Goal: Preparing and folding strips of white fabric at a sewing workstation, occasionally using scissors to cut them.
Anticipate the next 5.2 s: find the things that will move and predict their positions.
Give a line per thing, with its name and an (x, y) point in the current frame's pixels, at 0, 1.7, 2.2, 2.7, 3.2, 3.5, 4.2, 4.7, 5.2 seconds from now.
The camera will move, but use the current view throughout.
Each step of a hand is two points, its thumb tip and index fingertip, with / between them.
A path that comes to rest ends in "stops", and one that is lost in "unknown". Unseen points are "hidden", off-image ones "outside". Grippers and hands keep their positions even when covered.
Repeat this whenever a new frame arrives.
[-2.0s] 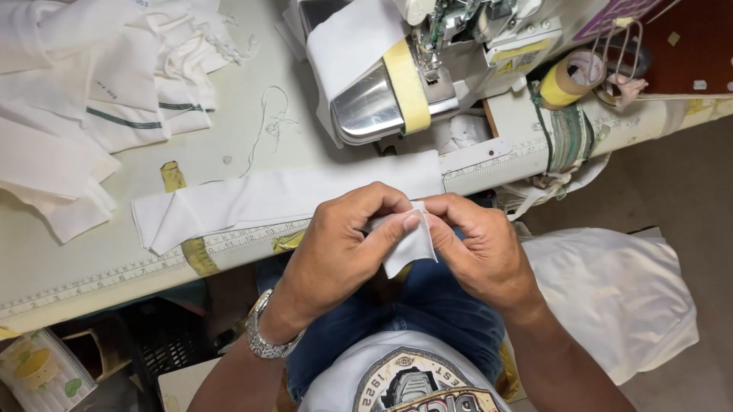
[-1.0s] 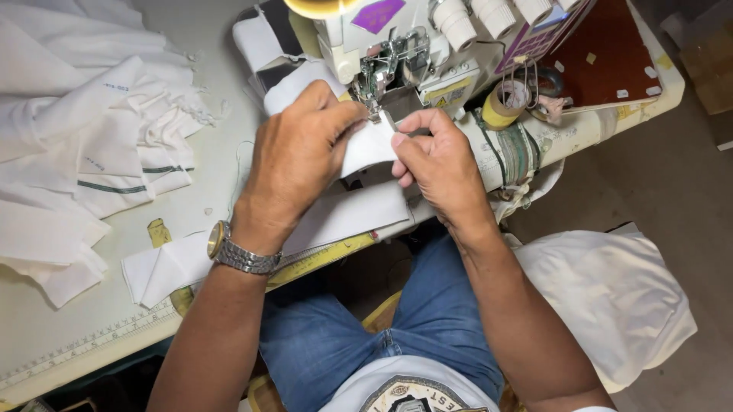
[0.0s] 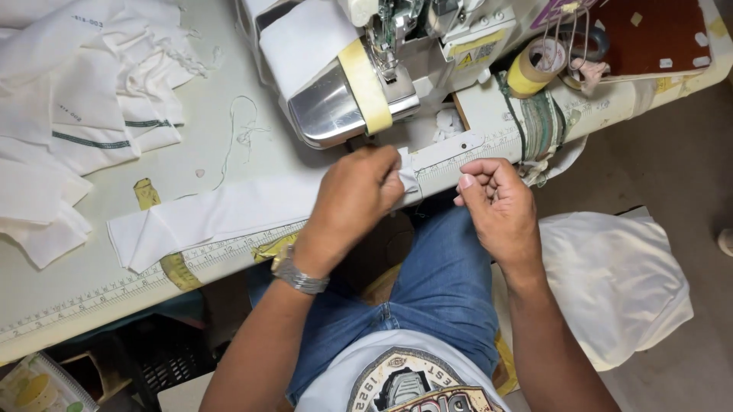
white fabric strip: (266, 206) (471, 282) (379, 251) (377, 262) (387, 205) (390, 113) (339, 35) (309, 47) (309, 47)
white fabric strip: hidden (261, 209) (261, 209) (261, 209) (261, 209) (261, 209) (261, 209) (265, 205) (333, 175)
left hand: (397, 177)/(392, 175) (213, 306)/(221, 287) (382, 233)/(384, 231) (390, 239)/(369, 245) (375, 184)/(372, 159) (373, 97)/(382, 91) (318, 53)/(317, 43) (399, 176)/(395, 177) (325, 193)/(310, 149)

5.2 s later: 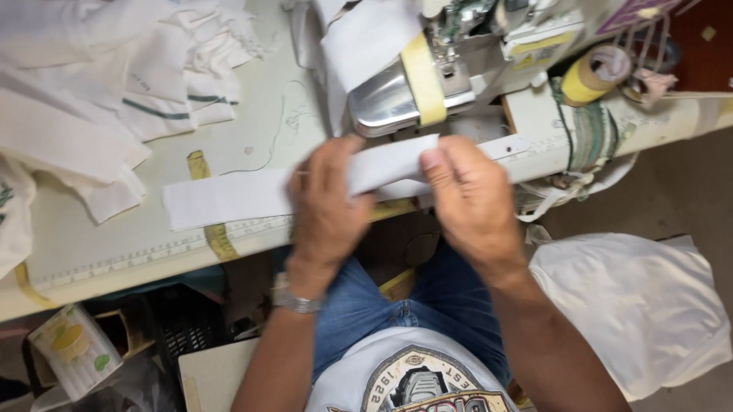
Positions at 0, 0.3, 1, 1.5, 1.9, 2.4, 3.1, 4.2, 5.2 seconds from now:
white fabric strip: (372, 167) (318, 178) (424, 236) (428, 203) (442, 102) (399, 35) (368, 36) stops
white fabric strip: (252, 196) (252, 196) (252, 196) (252, 196) (252, 196) (252, 196) (300, 185) (338, 198) (421, 224)
left hand: (360, 184)/(353, 139) (124, 204)/(126, 179) (437, 210)/(427, 216) (427, 184)/(427, 165) (440, 73)/(445, 76) (382, 21)/(385, 13) (437, 167)/(439, 171) (206, 221)/(193, 189) (421, 196)/(417, 171)
right hand: (437, 149)/(425, 164) (510, 137)/(503, 146) (441, 215)/(427, 208) (456, 176)/(439, 181) (471, 96)/(478, 86) (476, 95)/(482, 91) (509, 168)/(507, 159) (453, 183)/(450, 196) (444, 191)/(428, 197)

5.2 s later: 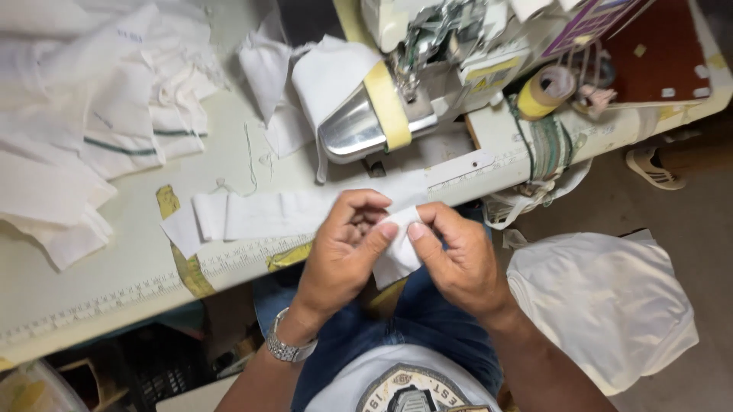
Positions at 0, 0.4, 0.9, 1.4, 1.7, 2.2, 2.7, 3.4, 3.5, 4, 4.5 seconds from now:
white fabric strip: (397, 250) (412, 126) (371, 85) (329, 84) stops
white fabric strip: (292, 213) (292, 213) (292, 213) (295, 209) (401, 196) (510, 312) (492, 241) (481, 248) (437, 245) (464, 265) (429, 250)
left hand: (395, 223)/(389, 198) (408, 97)/(411, 104) (366, 47)/(363, 55) (379, 230)/(365, 188) (190, 223)/(203, 204) (437, 292)/(456, 248) (177, 289)/(185, 276) (287, 293)/(320, 253) (204, 294)/(238, 258) (426, 293)/(430, 242) (195, 313)/(218, 276)
right hand: (417, 216)/(402, 222) (436, 122)/(441, 111) (437, 108)/(443, 114) (435, 190)/(441, 189) (575, 165)/(580, 146) (562, 318)/(541, 324) (588, 211)/(590, 216) (681, 203)/(681, 181) (633, 194)/(641, 183) (506, 250)/(498, 236) (653, 196)/(656, 181)

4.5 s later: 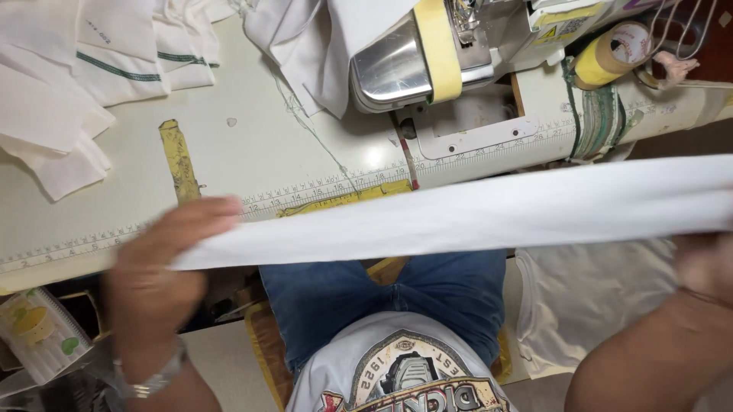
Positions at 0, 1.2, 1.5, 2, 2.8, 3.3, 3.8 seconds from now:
white fabric strip: (458, 217) (415, 228) (421, 224) (457, 70) (415, 22) outside outside
left hand: (202, 257)/(229, 221) (425, 200)/(414, 202) (422, 199)/(412, 179) (459, 41)/(456, 34) outside (314, 93)/(312, 64) (415, 226)/(428, 180)
right hand: (703, 185)/(709, 170) (433, 207)/(417, 198) (437, 206)/(419, 206) (486, 67)/(491, 59) (477, 57)/(488, 59) (487, 182)/(485, 172) (422, 218)/(406, 221)

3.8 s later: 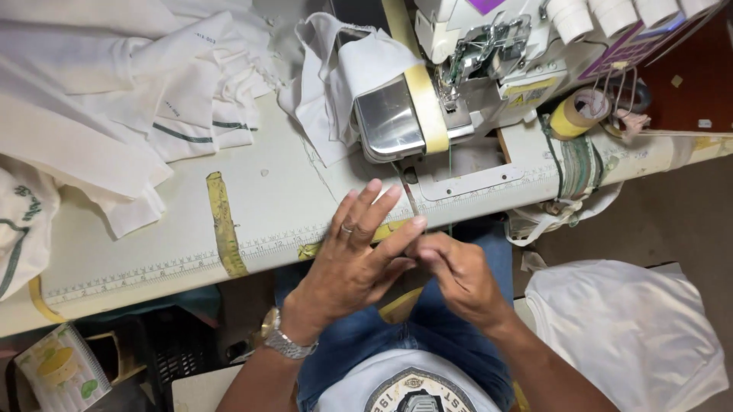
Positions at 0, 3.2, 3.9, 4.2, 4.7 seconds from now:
bundle of white fabric strips: (74, 137) (74, 137) (4, 111) outside (69, 186)
left hand: (415, 262)/(422, 219) (56, 183)/(60, 180) (84, 189)/(76, 181) (83, 190)/(76, 175) outside
right hand: (421, 254)/(407, 257) (533, 223)/(509, 198) (195, 199)/(200, 185) (114, 187)/(151, 160) (189, 267)/(181, 241)

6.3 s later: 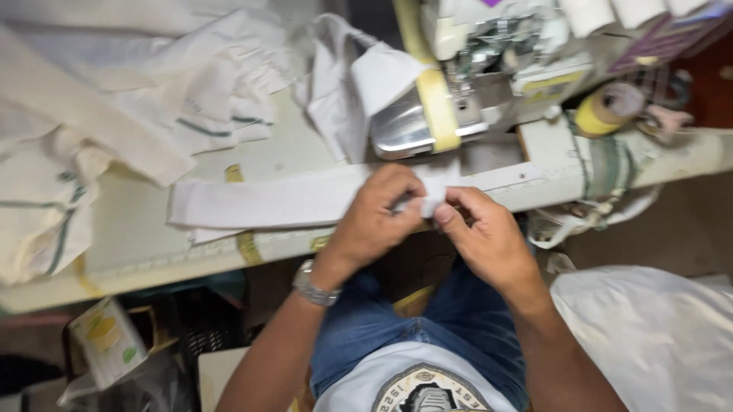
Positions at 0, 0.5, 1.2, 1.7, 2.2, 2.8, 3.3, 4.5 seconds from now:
white fabric strip: (309, 197) (346, 189) (410, 246) (441, 261) (436, 242) (449, 135) (402, 71) (400, 73)
left hand: (424, 202)/(424, 199) (297, 199)/(310, 157) (376, 246)/(386, 251) (442, 238)/(430, 246) (439, 216)/(437, 192) (452, 104)/(454, 108) (379, 69)/(377, 82) (127, 208)/(110, 202)
right hand: (443, 201)/(436, 198) (427, 152)/(422, 159) (452, 227)/(446, 225) (456, 246)/(441, 238) (462, 214)/(444, 215) (474, 131)/(481, 125) (506, 173)/(510, 170) (479, 194)/(477, 192)

